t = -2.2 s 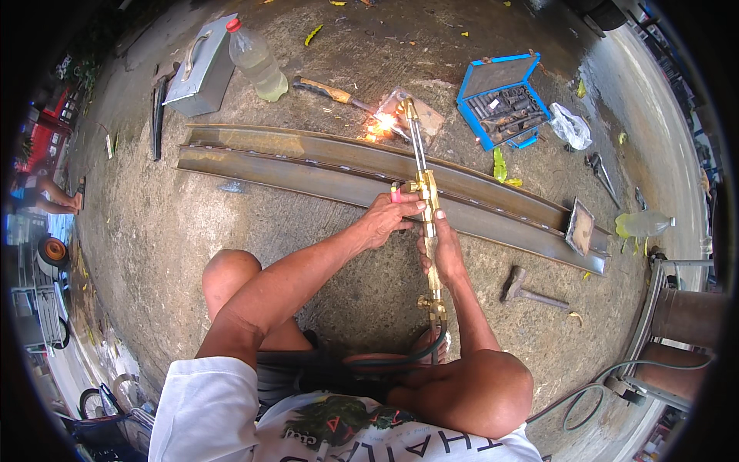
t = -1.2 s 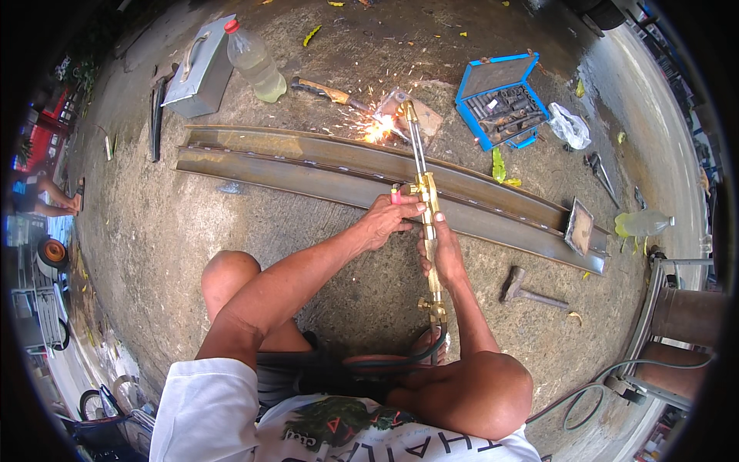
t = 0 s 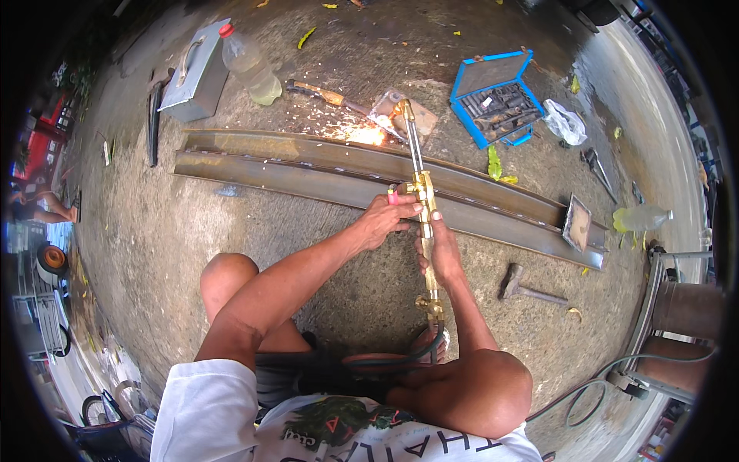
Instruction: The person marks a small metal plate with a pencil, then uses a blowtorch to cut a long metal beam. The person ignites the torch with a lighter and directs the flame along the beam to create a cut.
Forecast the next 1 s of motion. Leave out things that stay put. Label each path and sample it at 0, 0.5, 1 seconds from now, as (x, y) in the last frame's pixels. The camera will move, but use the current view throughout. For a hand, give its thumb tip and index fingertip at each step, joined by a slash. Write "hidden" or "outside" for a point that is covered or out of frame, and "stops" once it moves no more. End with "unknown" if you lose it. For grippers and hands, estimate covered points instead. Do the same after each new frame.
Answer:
brass cutting torch: (425, 214) (450, 209) (433, 213)
pink lighter: (391, 195) (410, 199) (403, 186)
left hand: (421, 205)/(421, 199) (437, 202)/(442, 200) (424, 181)/(414, 180)
right hand: (439, 210)/(419, 235) (478, 217)/(437, 230) (455, 217)/(417, 235)

